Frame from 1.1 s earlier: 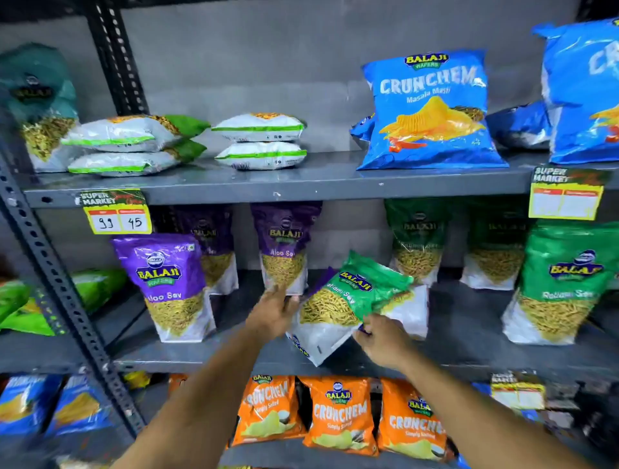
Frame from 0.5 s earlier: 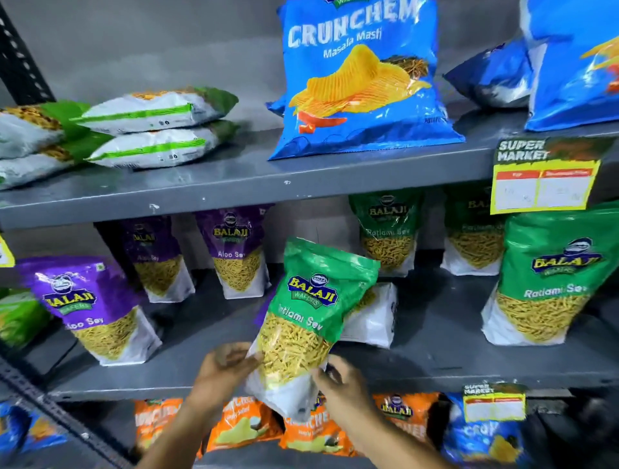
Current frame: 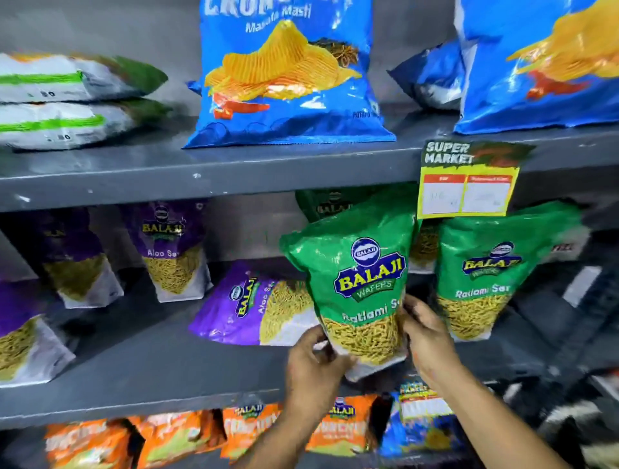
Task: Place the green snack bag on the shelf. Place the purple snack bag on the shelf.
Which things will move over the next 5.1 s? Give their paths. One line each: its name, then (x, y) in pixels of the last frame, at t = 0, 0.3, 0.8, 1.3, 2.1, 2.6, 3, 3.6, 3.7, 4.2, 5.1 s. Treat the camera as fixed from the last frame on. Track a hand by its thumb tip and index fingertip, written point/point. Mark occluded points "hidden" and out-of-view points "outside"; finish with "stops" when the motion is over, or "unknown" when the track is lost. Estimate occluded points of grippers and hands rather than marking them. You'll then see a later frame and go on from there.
green Ratlami Sev snack bag: (363, 288) (391, 294) (405, 309) stops
purple Aloo Sev snack bag: (259, 309) (259, 309) (259, 309) (261, 310) (206, 282) (198, 275) (200, 276) (148, 297) (146, 297) (147, 297) (127, 301)
left hand: (354, 363)/(349, 342) (378, 358)/(364, 331) (302, 360)/(309, 357) (270, 332)/(280, 334) (200, 317)/(194, 316) (171, 298)/(182, 290) (171, 308)/(179, 303) (114, 336)/(126, 331) (114, 336)/(123, 330) (112, 336)/(123, 331) (73, 365)/(89, 362)
right hand: (394, 309)/(385, 296) (407, 312)/(397, 297) (373, 375)/(367, 365) (300, 276)/(306, 277) (267, 288)/(267, 299) (237, 302)/(232, 302) (229, 330)/(227, 313) (178, 352)/(183, 338) (178, 352)/(183, 339) (175, 356)/(182, 345) (191, 374)/(200, 337)

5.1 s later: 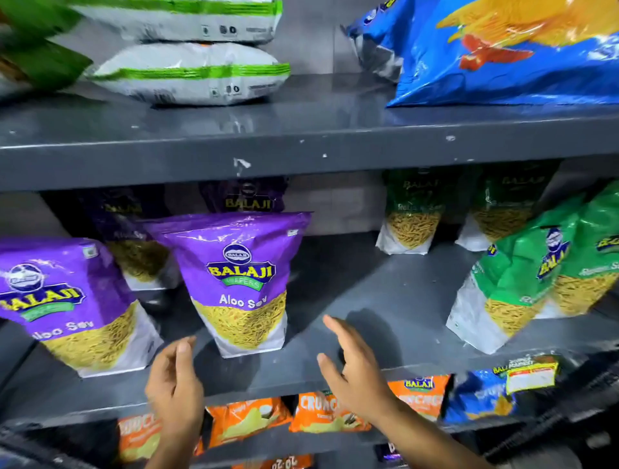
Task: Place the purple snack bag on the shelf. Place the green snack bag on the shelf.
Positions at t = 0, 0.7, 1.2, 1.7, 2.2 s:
green Ratlami Sev snack bag: (513, 285) (536, 279) (473, 258) stops
left hand: (187, 345)/(196, 342) (493, 320)/(462, 297) (425, 296)/(436, 288) stops
right hand: (321, 354)/(322, 316) (537, 318)/(525, 311) (478, 311)/(474, 290) stops

